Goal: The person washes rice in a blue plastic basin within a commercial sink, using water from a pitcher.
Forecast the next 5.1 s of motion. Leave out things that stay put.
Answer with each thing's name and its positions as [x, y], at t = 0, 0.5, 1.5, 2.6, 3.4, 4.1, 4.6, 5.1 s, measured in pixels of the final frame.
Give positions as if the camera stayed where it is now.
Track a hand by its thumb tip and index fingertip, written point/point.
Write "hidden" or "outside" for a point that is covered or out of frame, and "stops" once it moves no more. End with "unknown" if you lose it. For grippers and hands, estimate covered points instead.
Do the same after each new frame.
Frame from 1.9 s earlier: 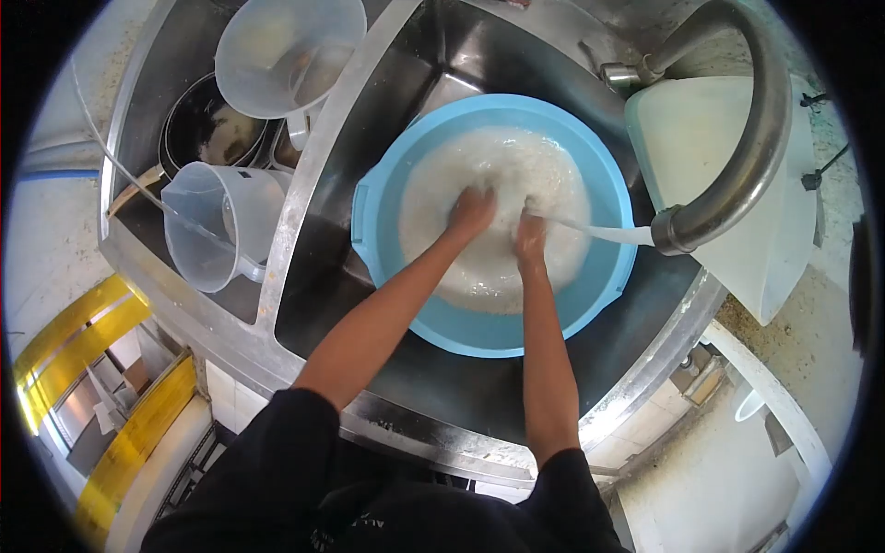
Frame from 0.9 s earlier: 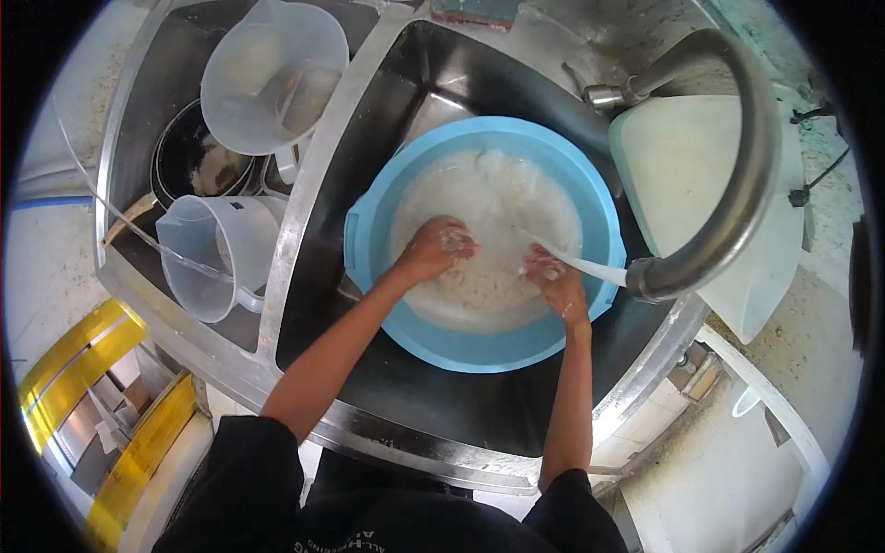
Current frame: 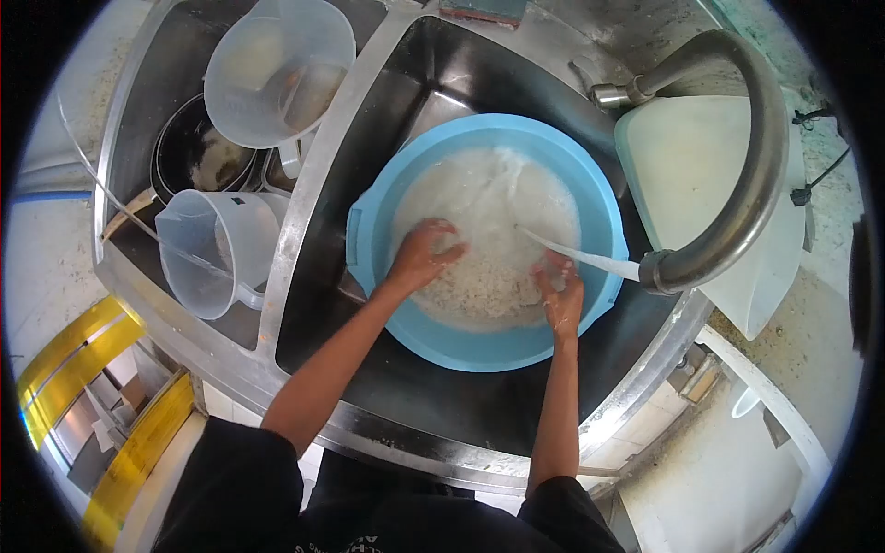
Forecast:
wet white rice: [484, 274] [485, 251] [488, 253] [475, 293] [476, 282] [480, 267] [485, 250] [477, 236]
left hand: [472, 253]/[453, 228] [471, 174]/[472, 180] [493, 211]/[485, 204] [450, 316]/[467, 269] [443, 306]/[441, 279] [455, 245]/[418, 223] [435, 215]/[479, 223] [454, 241]/[434, 253]
right hand: [527, 274]/[536, 255] [545, 192]/[544, 189] [535, 222]/[531, 211] [495, 319]/[496, 265] [496, 301]/[504, 284] [510, 284]/[540, 264] [540, 255]/[512, 243] [496, 293]/[510, 275]

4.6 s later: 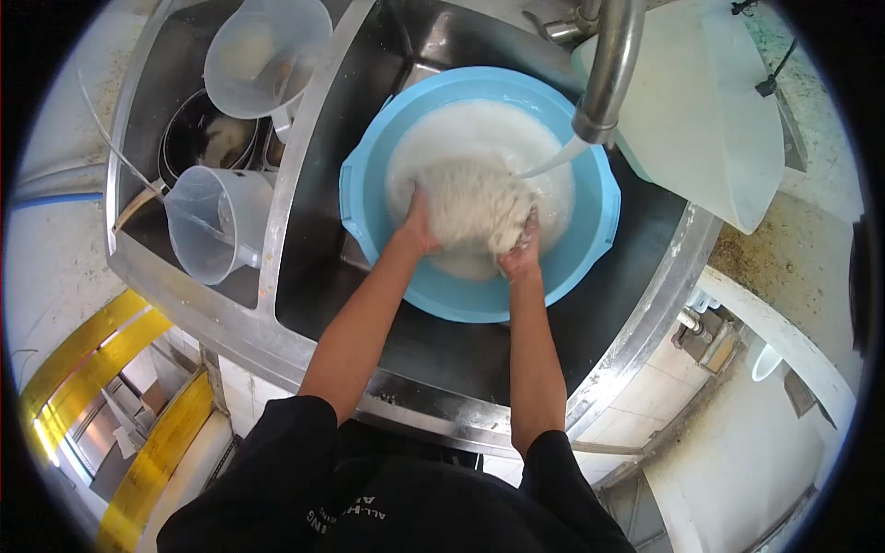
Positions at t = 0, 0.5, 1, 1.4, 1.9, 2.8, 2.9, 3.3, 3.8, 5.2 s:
wet white rice: [476, 203] [470, 195] [475, 183] [471, 182] [478, 181] [475, 184] [475, 165] [476, 196] [475, 164] [485, 164]
left hand: [423, 173]/[468, 179] [444, 197]/[429, 215] [403, 151]/[455, 166] [444, 191]/[420, 206] [411, 149]/[456, 163] [399, 165]/[451, 168] [408, 146]/[429, 166] [433, 197]/[435, 212] [409, 140]/[429, 161] [427, 117]/[426, 126]
right hand: [530, 204]/[503, 196] [495, 251]/[509, 234] [543, 205]/[526, 198] [499, 243]/[515, 234] [540, 200]/[515, 193] [532, 203]/[512, 200] [534, 198]/[536, 194] [485, 240]/[498, 239] [532, 196]/[540, 188] [542, 135]/[542, 148]

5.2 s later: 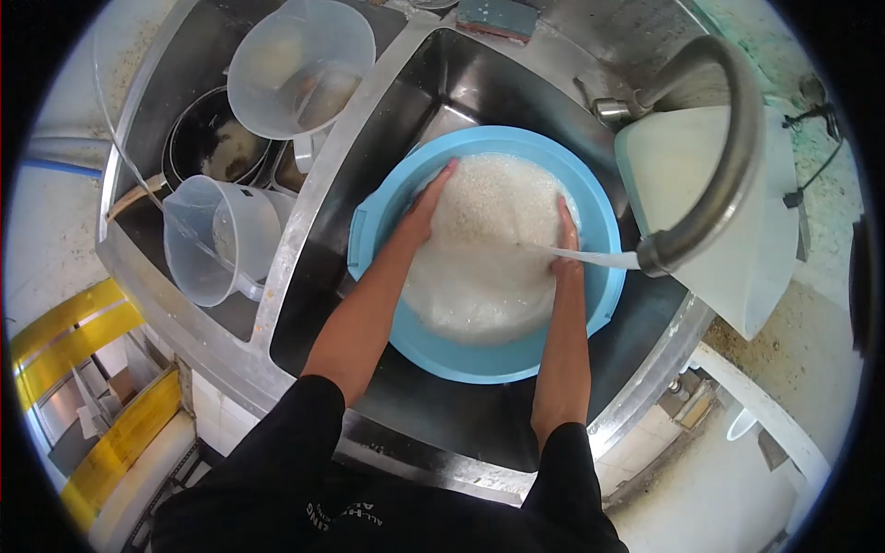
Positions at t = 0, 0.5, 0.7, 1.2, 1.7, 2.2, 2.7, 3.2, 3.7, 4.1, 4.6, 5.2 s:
wet white rice: [498, 221] [466, 267] [465, 273] [480, 221] [480, 266] [482, 261] [484, 244] [485, 263] [502, 232] [506, 230] [503, 255] [496, 275]
left hand: [450, 165]/[443, 172] [483, 254]/[473, 235] [448, 210]/[421, 205] [500, 201]/[497, 203] [455, 271]/[461, 251] [449, 230]/[437, 218] [477, 246]/[474, 229] [451, 243]/[428, 207] [460, 192]/[460, 206] [484, 228]/[477, 211] [471, 256]/[468, 246] [542, 266]/[550, 218]
right hand: [559, 201]/[554, 210] [518, 280]/[532, 255] [558, 243]/[569, 238] [524, 215]/[537, 204] [501, 300]/[501, 273] [503, 277]/[516, 260] [487, 251]/[498, 240] [522, 284]/[543, 276] [527, 230]/[522, 223] [502, 233]/[510, 222] [507, 284]/[507, 266] [491, 276]/[493, 270]

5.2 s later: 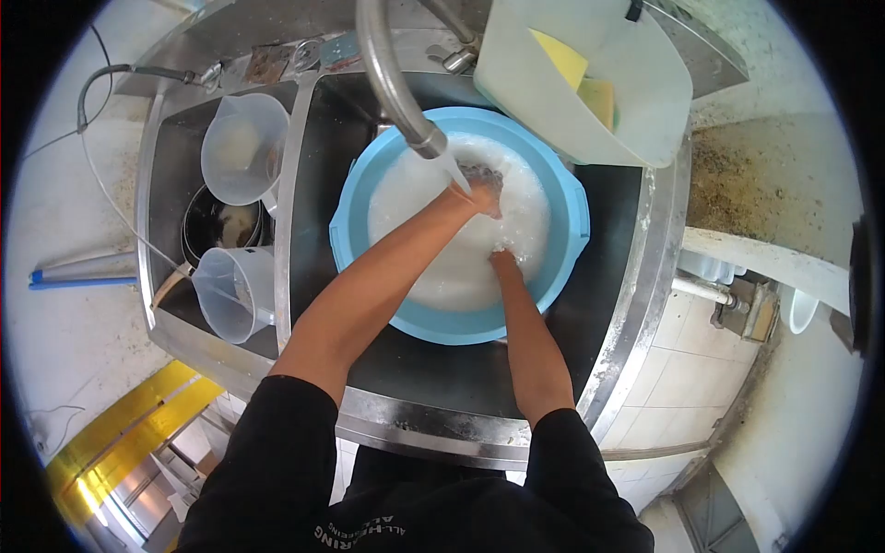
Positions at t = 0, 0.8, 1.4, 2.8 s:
left hand: [498, 219]/[493, 175] [515, 180]/[498, 156] [474, 166]/[472, 183] [460, 63]/[441, 60]
right hand: [486, 252]/[488, 246] [499, 216]/[508, 209] [459, 207]/[478, 192] [497, 122]/[472, 129]

